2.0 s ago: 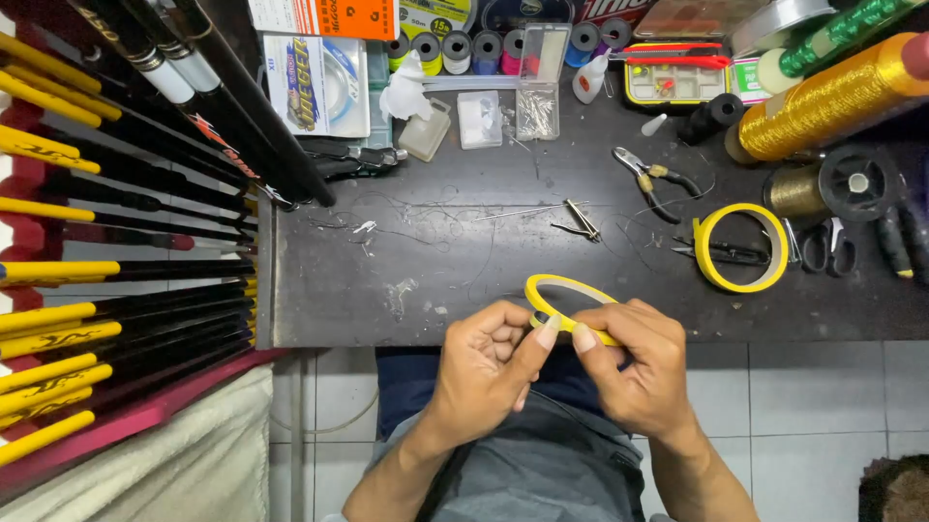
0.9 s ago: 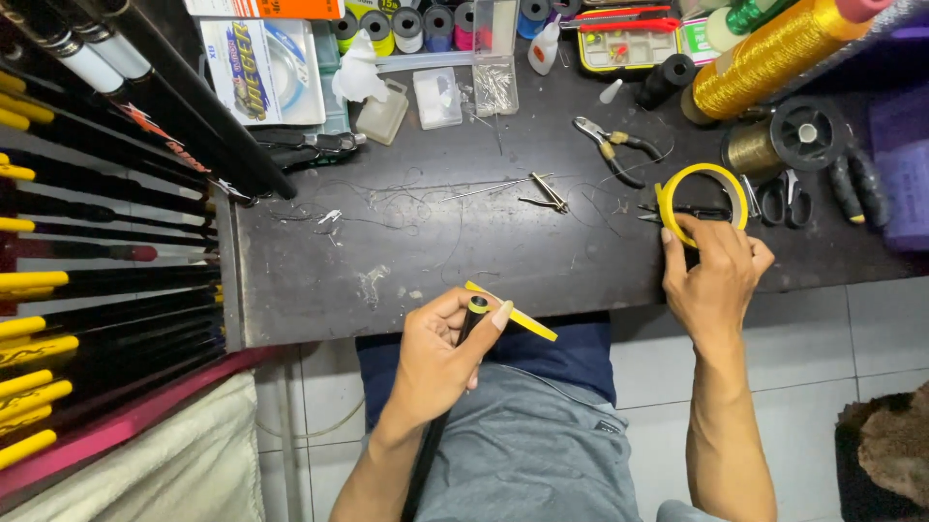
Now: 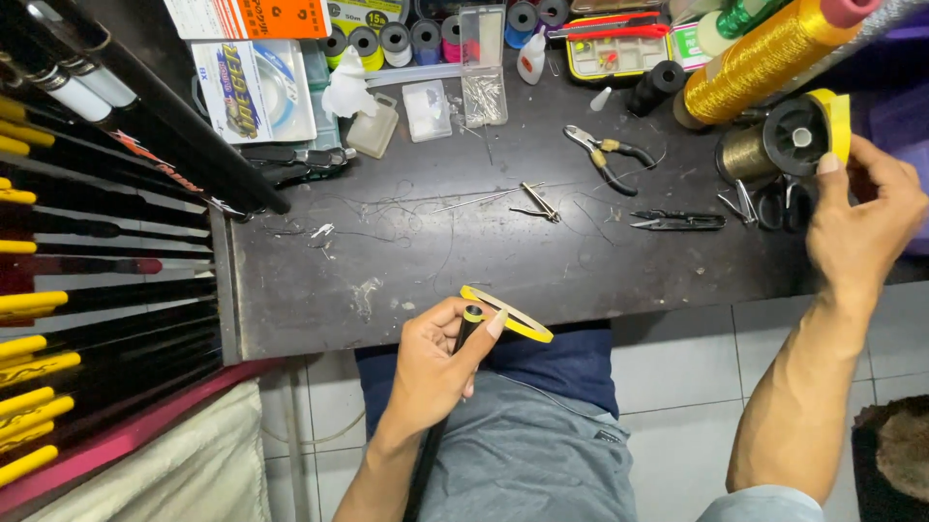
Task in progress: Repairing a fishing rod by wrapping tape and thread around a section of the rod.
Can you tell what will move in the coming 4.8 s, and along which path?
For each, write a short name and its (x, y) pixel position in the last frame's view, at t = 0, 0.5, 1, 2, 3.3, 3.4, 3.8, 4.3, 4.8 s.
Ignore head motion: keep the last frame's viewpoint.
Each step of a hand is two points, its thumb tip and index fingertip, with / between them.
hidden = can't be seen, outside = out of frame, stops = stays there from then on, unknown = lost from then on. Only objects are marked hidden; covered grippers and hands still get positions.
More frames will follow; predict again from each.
black telescopic fishing rod: (437, 418) (441, 412) (434, 415) (408, 432) (412, 428) (409, 421) (404, 384) (403, 374) (416, 390)
thin yellow tape roll: (507, 315) (513, 309) (506, 309) (488, 319) (492, 309) (487, 306) (483, 274) (515, 260) (547, 232)
wider yellow tape roll: (827, 129) (792, 161) stops
black thread snips: (678, 220) (678, 220) (678, 220) (672, 242) (508, 286) (555, 246) (545, 267) (515, 248) (515, 248)
left hand: (497, 320)/(498, 326) (498, 313)/(499, 319) (491, 313)/(492, 319) (482, 323)/(487, 324) (500, 319)/(492, 328) (492, 313)/(496, 316) (481, 280)/(482, 271) (437, 247)/(467, 254) (471, 273)/(496, 278)
right hand: (833, 160)/(845, 136) (796, 205)/(812, 198) (786, 214)/(791, 206) (659, 243)/(662, 221) (508, 299)/(523, 263) (547, 273)/(554, 223) (543, 282)/(547, 254) (529, 289)/(515, 306) (549, 266)/(558, 277)

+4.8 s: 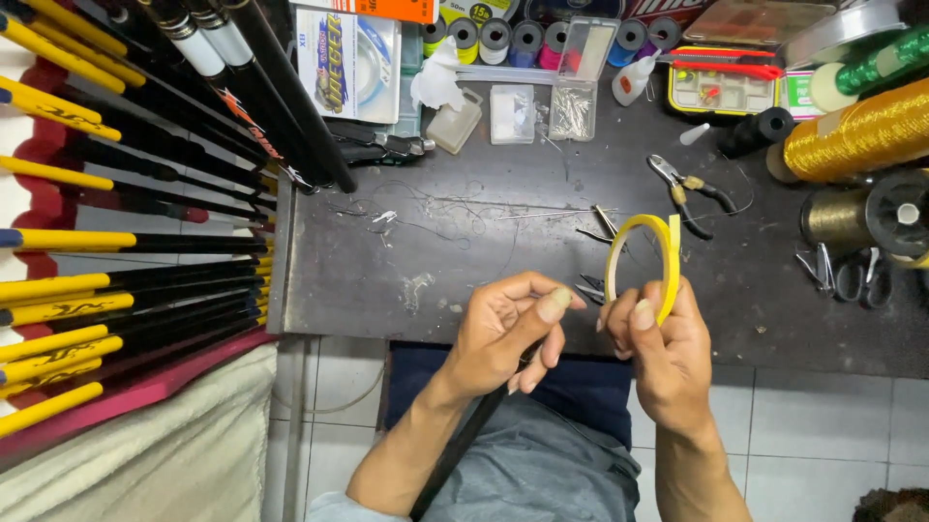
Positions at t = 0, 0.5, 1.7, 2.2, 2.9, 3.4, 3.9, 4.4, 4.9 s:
black telescopic fishing rod: (482, 409) (488, 397) (471, 426) (500, 409) (479, 406) (463, 417) (484, 406) (494, 410) (502, 404)
thin yellow tape roll: (643, 271) (648, 261) (537, 339) (589, 290) (587, 262) (545, 294) (586, 269) (604, 272) (613, 269)
left hand: (561, 300)/(581, 308) (525, 267)/(590, 300) (487, 370)/(508, 386) (525, 349)/(538, 363) (530, 317)/(551, 335) (491, 332)/(504, 349) (514, 335)/(545, 331) (536, 340)/(567, 356) (530, 356)/(553, 381)
right hand: (641, 307)/(644, 319) (631, 299)/(647, 305) (507, 369)/(542, 384) (558, 332)/(601, 337) (565, 307)/(604, 302) (517, 320)/(557, 335) (549, 310)/(597, 310) (583, 312)/(619, 312) (591, 293)/(633, 299)

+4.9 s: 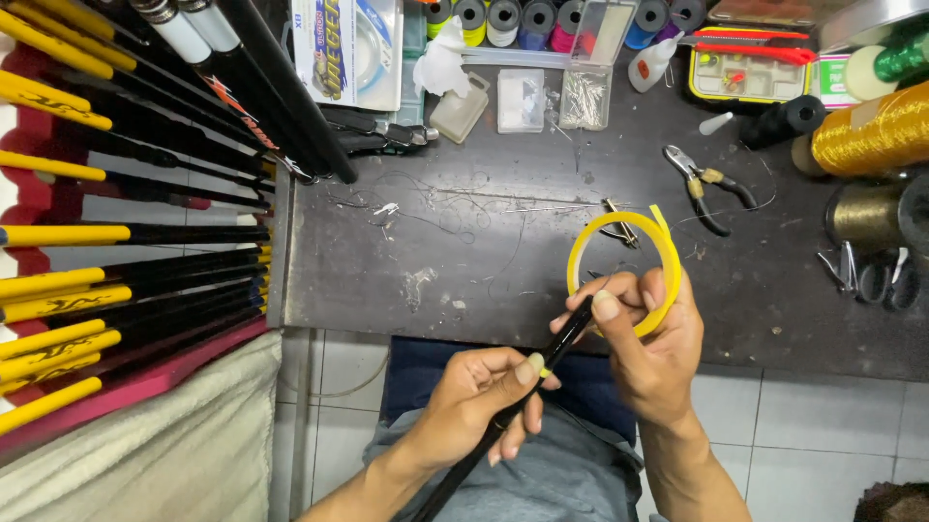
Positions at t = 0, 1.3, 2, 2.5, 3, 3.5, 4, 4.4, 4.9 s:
black telescopic fishing rod: (504, 413) (481, 407) (483, 404) (488, 402) (492, 401) (493, 403) (493, 404) (488, 408) (479, 414)
thin yellow tape roll: (624, 276) (600, 297) (598, 318) (596, 320) (601, 322) (605, 325) (613, 331) (618, 312) (629, 306)
left hand: (534, 364)/(558, 388) (546, 329)/(540, 319) (548, 327)/(542, 292) (551, 335)/(542, 294) (553, 336)/(548, 299) (554, 337)/(552, 305) (556, 336)/(557, 305) (545, 327)/(544, 300) (549, 344)/(541, 302)
right hand: (600, 300)/(646, 308) (635, 294)/(617, 252) (596, 313)/(592, 316) (573, 313)/(572, 330) (575, 318)/(574, 334) (575, 321)/(577, 339) (584, 324)/(573, 328) (599, 327)/(605, 335) (609, 323)/(621, 350)

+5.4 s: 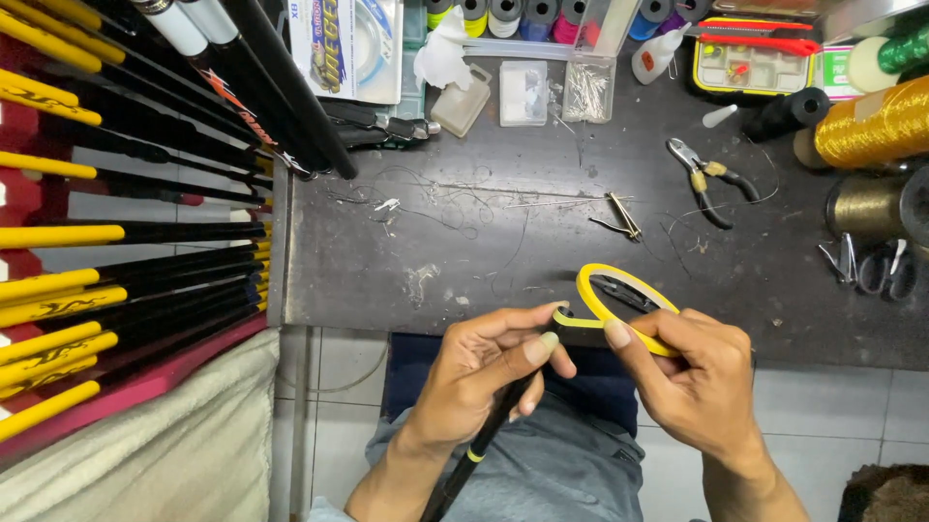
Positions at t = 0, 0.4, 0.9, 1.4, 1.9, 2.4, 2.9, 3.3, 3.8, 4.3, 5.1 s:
black telescopic fishing rod: (498, 418) (486, 413) (493, 420) (493, 427) (485, 432) (473, 450) (474, 465) (477, 468) (475, 465) (467, 435) (490, 421)
thin yellow tape roll: (631, 310) (631, 327) (617, 318) (608, 318) (598, 326) (566, 358) (559, 361) (562, 361) (562, 359) (559, 337) (580, 270)
black thread snips: (627, 294) (627, 294) (627, 294) (627, 294) (627, 294) (628, 297) (621, 302) (609, 345) (599, 334) (598, 280) (605, 276)
left hand: (543, 351)/(562, 309) (551, 350)/(547, 299) (533, 349)/(565, 319) (549, 358)/(570, 353) (567, 348)/(560, 336) (557, 347)/(558, 346) (570, 364)/(565, 373) (574, 371)/(569, 375) (575, 369)/(550, 390) (555, 342)/(555, 336) (512, 282)/(551, 277)
right hand: (614, 327)/(623, 354) (615, 350)/(625, 375) (602, 340)/(611, 363) (591, 336)/(597, 358) (584, 346)/(598, 371) (615, 303)/(628, 281) (634, 323)/(622, 289) (591, 362)/(656, 349) (578, 348)/(636, 329) (584, 290)/(596, 264) (548, 323)/(605, 308)

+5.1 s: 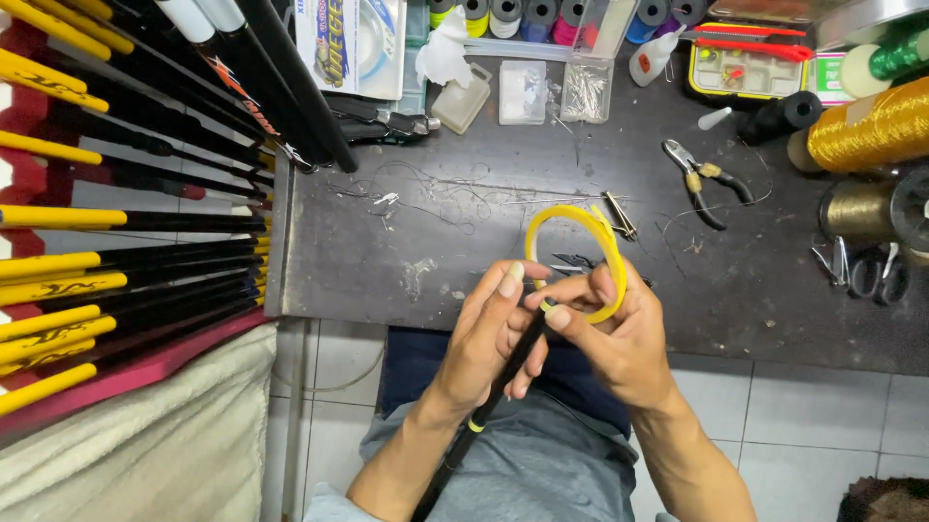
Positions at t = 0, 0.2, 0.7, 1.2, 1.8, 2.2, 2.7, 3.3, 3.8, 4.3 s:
black telescopic fishing rod: (483, 412) (483, 410) (490, 405) (507, 393) (553, 373) (561, 362) (501, 406) (489, 420) (475, 428) (442, 478)
thin yellow tape roll: (575, 264) (574, 266) (578, 279) (596, 268) (664, 232) (698, 211) (617, 265) (592, 288) (587, 307) (503, 405)
left hand: (508, 275)/(547, 272) (503, 269)/(546, 268) (511, 277)/(536, 279) (466, 412)/(487, 411) (453, 494)/(474, 468) (494, 458)/(517, 439) (513, 377)/(544, 362) (527, 346)/(554, 350) (512, 362)/(538, 347) (458, 438)/(477, 439)
right hand: (543, 316)/(598, 302) (547, 312)/(600, 298) (562, 306)/(602, 299) (581, 282)/(627, 284) (657, 238)/(703, 252) (689, 213)/(738, 230) (582, 306)/(646, 306) (566, 332)/(580, 322) (554, 349)/(603, 362) (485, 431)/(513, 446)

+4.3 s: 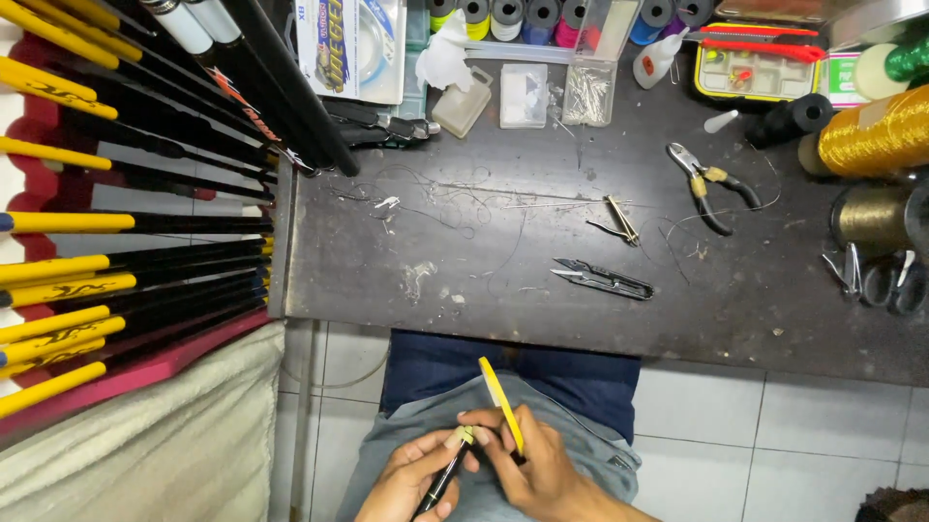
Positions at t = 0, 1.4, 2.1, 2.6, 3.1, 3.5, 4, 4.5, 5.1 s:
black telescopic fishing rod: (441, 479) (485, 423) (520, 397) (497, 409) (475, 395) (477, 393) stops
thin yellow tape roll: (502, 407) (613, 272) (623, 269) (585, 293) (598, 297) (602, 296) (592, 323) stops
left hand: (458, 439)/(477, 440) (519, 371)/(547, 356) (493, 429)/(485, 457) (554, 341)/(546, 314) (536, 319)/(524, 290) (535, 315)/(530, 286) (538, 330)/(534, 284) (541, 335)/(534, 290) (543, 335)/(539, 293)
right hand: (484, 433)/(511, 449) (580, 328)/(643, 324) (612, 277)/(650, 284) (571, 296)/(612, 313) (619, 289)/(610, 251) (626, 285)/(608, 268) (582, 316)/(582, 334) (566, 315)/(567, 333) (567, 313)/(568, 332)

